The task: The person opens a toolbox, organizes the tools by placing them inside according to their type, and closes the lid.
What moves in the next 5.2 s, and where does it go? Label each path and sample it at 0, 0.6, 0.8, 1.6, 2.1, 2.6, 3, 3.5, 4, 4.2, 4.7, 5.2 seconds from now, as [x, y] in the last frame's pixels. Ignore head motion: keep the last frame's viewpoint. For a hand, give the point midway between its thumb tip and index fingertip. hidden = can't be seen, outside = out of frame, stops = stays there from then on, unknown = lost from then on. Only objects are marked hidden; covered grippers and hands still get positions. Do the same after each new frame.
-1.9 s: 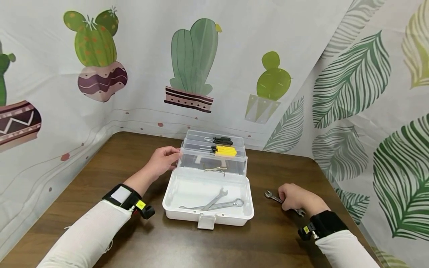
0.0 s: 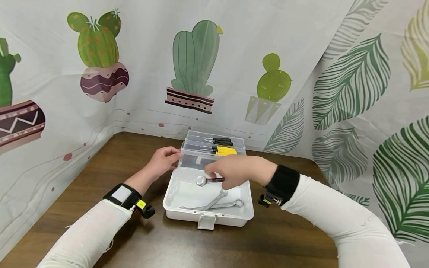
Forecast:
silver open-end wrench: [219, 179] [196, 196] [197, 197] [204, 206] hidden hidden hidden [217, 202] stops
left hand: [179, 154] [179, 155] [179, 155] [179, 154] [180, 154] [179, 154] [179, 154] [179, 155] [179, 155] [176, 153] [171, 167] [174, 174]
right hand: [218, 180] [196, 195] [196, 196] [206, 205] [206, 207] [207, 207] [205, 204] [204, 191] [233, 160] [243, 155] [246, 155] [241, 159]

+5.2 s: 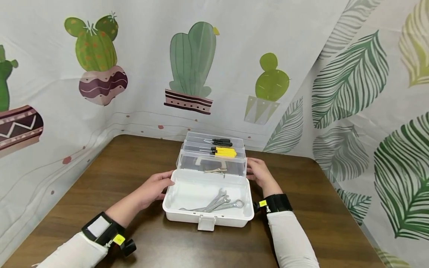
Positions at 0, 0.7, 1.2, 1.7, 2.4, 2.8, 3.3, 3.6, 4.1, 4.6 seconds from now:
left hand: [174, 176] [173, 180] [174, 181] [173, 181] [173, 180] [173, 178] [173, 176] [173, 176] [170, 176] [167, 168]
right hand: [241, 159] [239, 162] [239, 162] [238, 162] [240, 157] [241, 156] [244, 153] [244, 152] [249, 148] [249, 147]

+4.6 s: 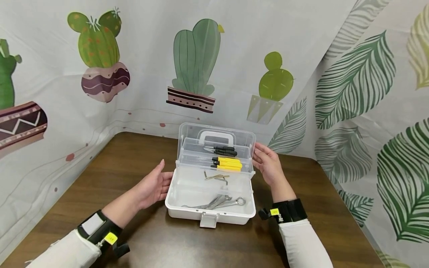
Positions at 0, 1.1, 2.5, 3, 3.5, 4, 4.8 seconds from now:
white toolbox with clear lid: [212, 182] [208, 173] stops
left hand: [169, 167] [170, 153] [176, 159] [176, 158] stops
right hand: [251, 147] [249, 151] [243, 175] [242, 178] [241, 180] [241, 180] [217, 201]

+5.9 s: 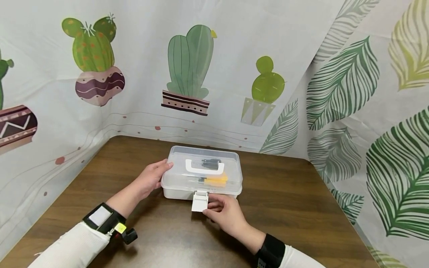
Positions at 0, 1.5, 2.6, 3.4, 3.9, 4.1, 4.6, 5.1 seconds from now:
left hand: [167, 161] [167, 161] [168, 161] [168, 161] [165, 167] [165, 172] [163, 172] unknown
right hand: [201, 204] [206, 196] [200, 184] [200, 184] [219, 177] [230, 176] [224, 176] unknown

